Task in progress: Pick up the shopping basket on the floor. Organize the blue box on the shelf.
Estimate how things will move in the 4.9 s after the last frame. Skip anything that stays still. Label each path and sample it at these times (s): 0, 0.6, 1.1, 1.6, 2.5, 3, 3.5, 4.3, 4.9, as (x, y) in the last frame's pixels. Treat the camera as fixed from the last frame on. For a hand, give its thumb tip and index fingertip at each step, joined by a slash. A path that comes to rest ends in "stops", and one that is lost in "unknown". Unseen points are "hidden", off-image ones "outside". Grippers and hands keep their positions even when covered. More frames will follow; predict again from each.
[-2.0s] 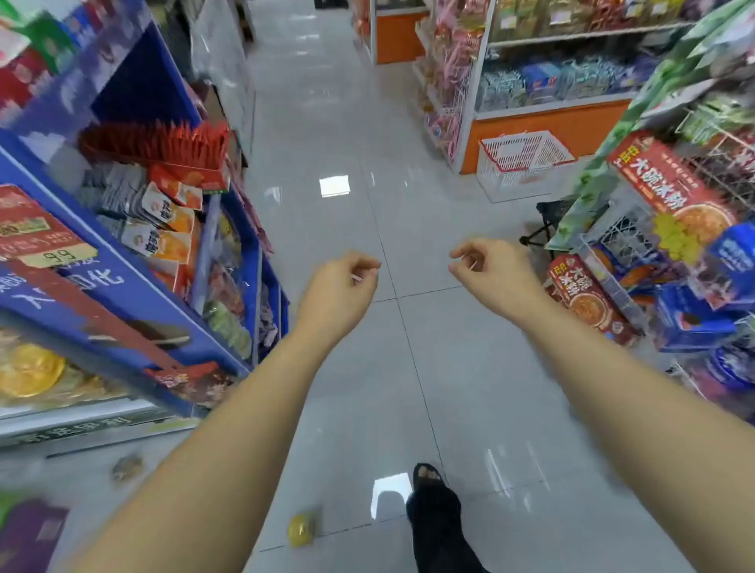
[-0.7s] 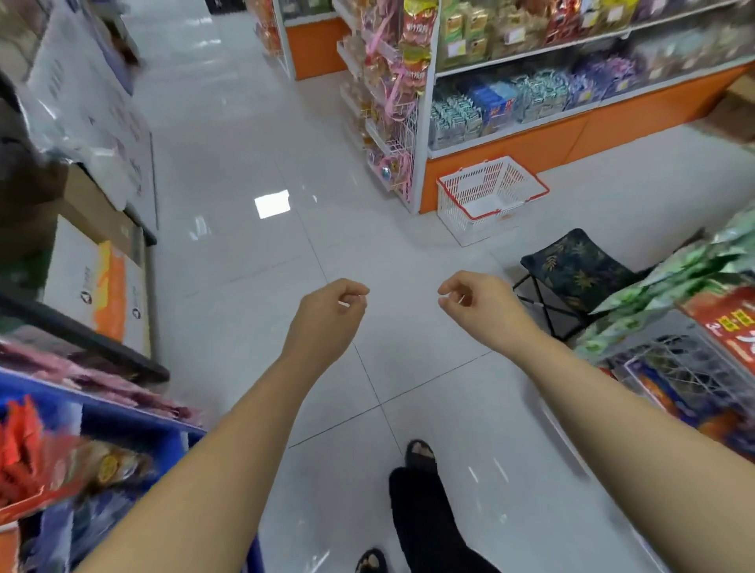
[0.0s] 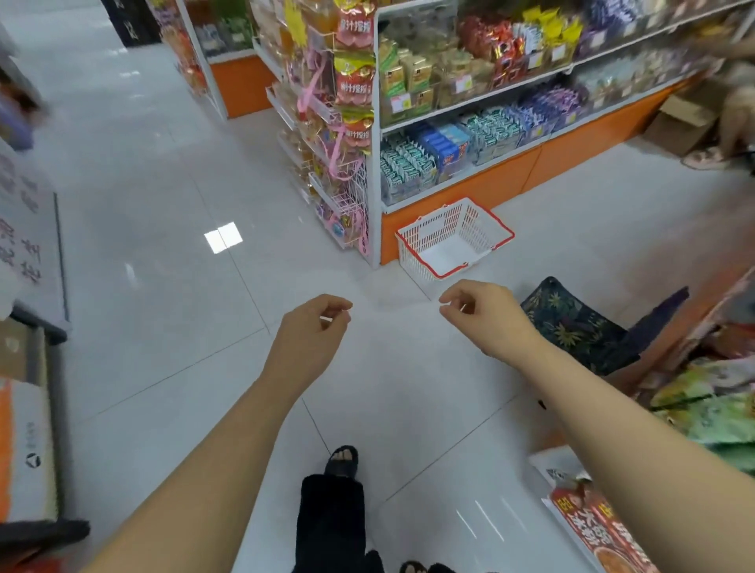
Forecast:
light blue snack box: hidden hidden hidden hidden hidden (459, 141) (461, 147) (502, 132) (499, 165)
left hand: (343, 308)/(353, 303) (429, 185)/(434, 185) (504, 128)/(508, 129) (507, 96)/(512, 96) (474, 103)/(474, 102) (453, 151)/(448, 150) (451, 154)/(446, 150) (490, 141)/(485, 123) (493, 169)/(493, 158)
right hand: (442, 303)/(440, 302) (497, 216)/(493, 218) (556, 144)/(554, 141) (547, 94)/(543, 96) (496, 87)/(491, 91) (465, 142)/(460, 138) (463, 150)/(458, 139) (505, 128)/(501, 113) (506, 173)/(505, 152)

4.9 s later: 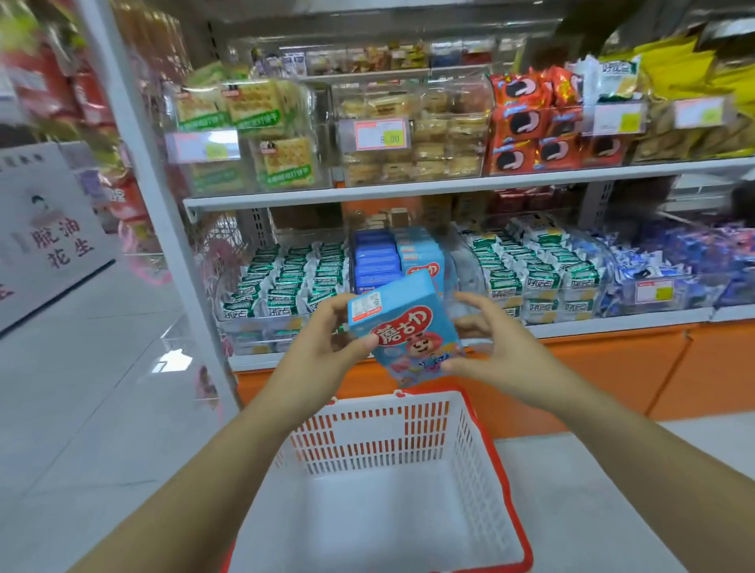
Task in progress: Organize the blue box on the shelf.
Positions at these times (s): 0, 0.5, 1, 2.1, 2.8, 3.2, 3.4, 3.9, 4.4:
light blue snack box: (403, 330) (376, 319) (361, 269) (382, 303) (375, 306) (376, 314) (376, 314) (390, 302) (439, 254)
left hand: (374, 335)/(373, 302) (331, 321)/(325, 285) (341, 279)/(344, 251) (338, 325)/(339, 297) (331, 308)/(344, 307) (328, 311)/(341, 305) (343, 324)/(340, 302) (338, 291)/(353, 292) (367, 278)/(374, 270)
right hand: (436, 363)/(444, 298) (401, 325)/(392, 291) (376, 275)/(381, 230) (419, 323)/(409, 289) (417, 301)/(411, 290) (415, 295)/(407, 295) (415, 316)/(414, 305) (421, 311)/(419, 269) (455, 245)/(463, 215)

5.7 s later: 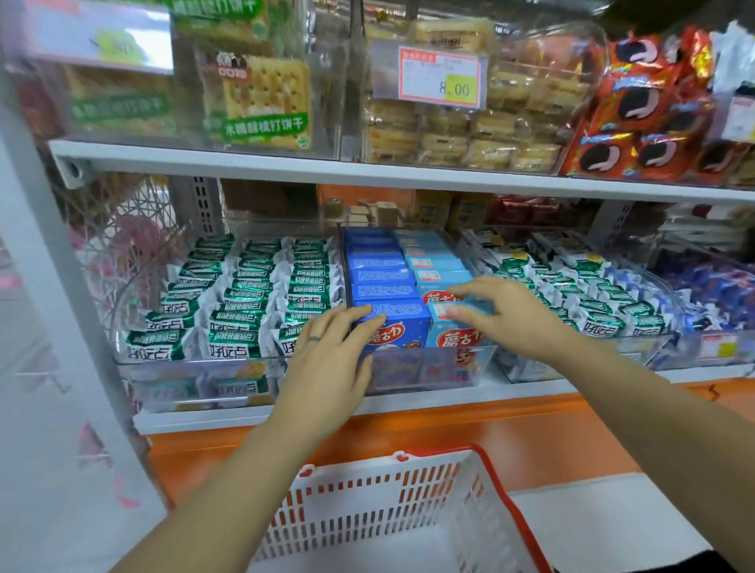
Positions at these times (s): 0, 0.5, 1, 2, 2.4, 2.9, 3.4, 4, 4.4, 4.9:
light blue snack box: (448, 295) (444, 284) (465, 264) (405, 347) (373, 386) (380, 374) (407, 353) (409, 350) (409, 345) (403, 357)
left hand: (362, 360)/(376, 317) (362, 354)/(376, 314) (376, 348)/(382, 296) (330, 368)/(327, 319) (306, 341)/(320, 342) (317, 353)/(333, 385) (326, 358)/(322, 313) (310, 342)/(336, 340) (327, 357)/(332, 321) (325, 359)/(304, 293)
right hand: (446, 308)/(444, 286) (433, 290)/(433, 263) (471, 269)/(469, 231) (446, 372)/(447, 322) (439, 376)/(429, 290) (463, 298)/(448, 288) (474, 326)/(472, 307) (464, 329)/(459, 319) (463, 335)/(448, 333) (459, 349)/(467, 318)

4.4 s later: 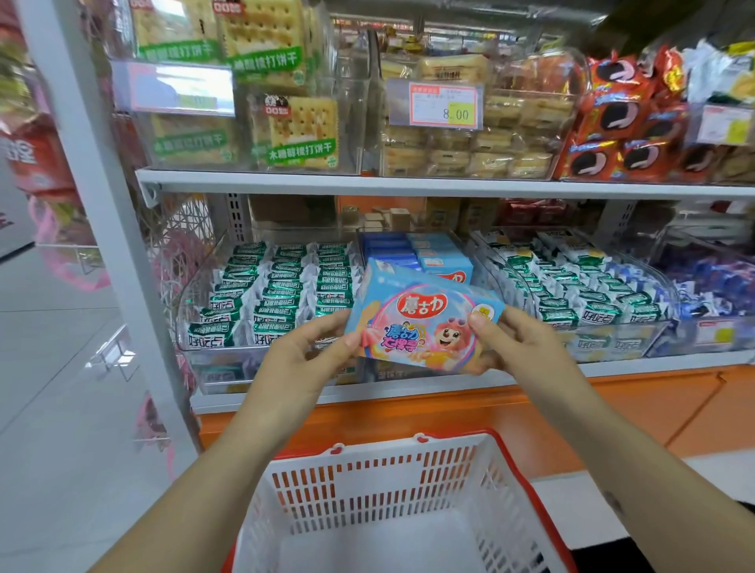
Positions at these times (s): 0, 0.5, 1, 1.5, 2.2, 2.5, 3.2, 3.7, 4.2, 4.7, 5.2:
light blue snack box: (425, 320) (420, 329) (417, 325) (490, 235) (484, 281) stops
light blue snack box: (446, 267) (446, 267) (446, 267) (446, 267) (446, 267) (446, 267) (449, 272) (453, 235) (473, 270) (478, 264) (489, 280)
left hand: (359, 333)/(361, 306) (358, 332)/(340, 282) (375, 350)/(352, 277) (447, 259)/(455, 214) (456, 291)/(458, 283) (439, 257)/(439, 247) (444, 278)/(443, 257) (429, 243)/(432, 211) (419, 291)/(422, 263) (410, 285)/(423, 284) (450, 260)/(449, 278)
right hand: (469, 315)/(457, 316) (467, 329)/(473, 302) (452, 337)/(466, 285) (514, 278)/(515, 243) (484, 314)/(479, 279) (481, 316)/(476, 280) (483, 314)/(478, 279) (487, 311)/(485, 275) (517, 288)/(525, 242) (564, 273)/(548, 230) (543, 270)/(524, 271)

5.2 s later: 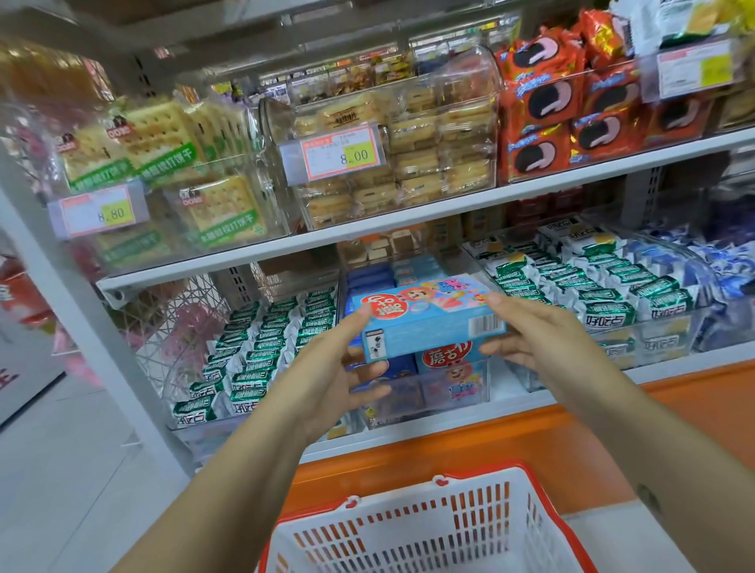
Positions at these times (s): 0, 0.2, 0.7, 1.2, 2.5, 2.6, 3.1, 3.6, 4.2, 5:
light blue snack box: (428, 317) (435, 317) (421, 310) (445, 331) (445, 286) (442, 284) (416, 259) (411, 263) (431, 295) (433, 298)
left hand: (374, 307)/(385, 323) (383, 303)/(394, 318) (370, 335)/(368, 311) (414, 363)/(424, 315) (370, 287)/(381, 277) (384, 286)/(381, 261) (386, 282)/(385, 237) (393, 266)/(378, 238) (424, 307)/(425, 278) (415, 286)/(412, 268)
right hand: (482, 296)/(469, 298) (490, 300)/(477, 309) (488, 301)/(476, 296) (504, 284)/(475, 307) (488, 300)/(489, 270) (496, 295)/(493, 276) (485, 298)/(493, 263) (473, 316)/(482, 287) (469, 318)/(474, 277) (442, 332)/(451, 293)

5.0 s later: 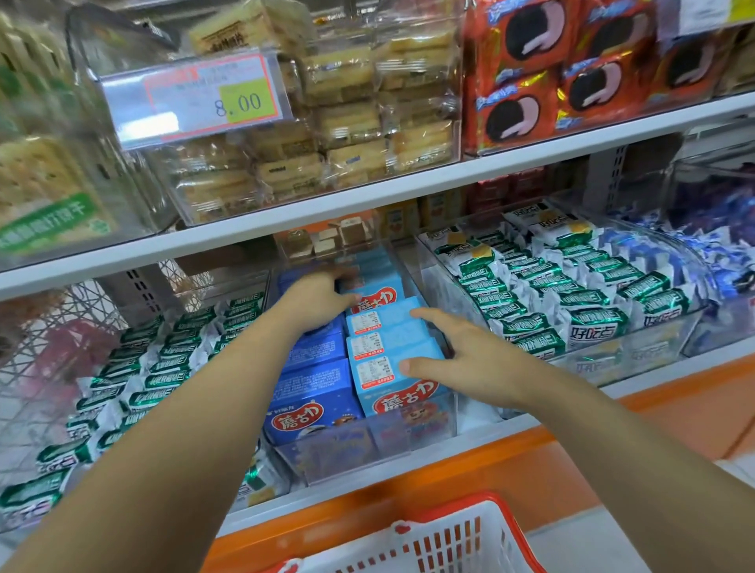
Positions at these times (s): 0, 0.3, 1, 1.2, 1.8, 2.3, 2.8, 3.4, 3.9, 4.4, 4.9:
light blue snack box: (376, 292) (377, 290) (273, 324) (319, 320) (305, 350) (360, 370) (401, 330) (356, 347) (361, 364) (373, 367) (385, 324)
left hand: (362, 292)/(359, 268) (373, 298)/(364, 272) (288, 325)/(271, 276) (296, 336)/(273, 283) (273, 348)/(284, 311) (293, 320)/(297, 302) (433, 353)/(342, 218) (295, 365)/(296, 291) (275, 344)/(267, 276) (290, 351)/(284, 294) (291, 318)/(304, 265)
right hand: (396, 361)/(406, 303) (396, 362)/(406, 304) (418, 336)/(430, 274) (436, 323)/(428, 277) (427, 313)/(408, 247) (465, 283)/(432, 323) (472, 318)/(446, 320) (507, 255)/(433, 287) (460, 319)/(457, 276) (465, 297)/(465, 252) (463, 302)/(466, 241)

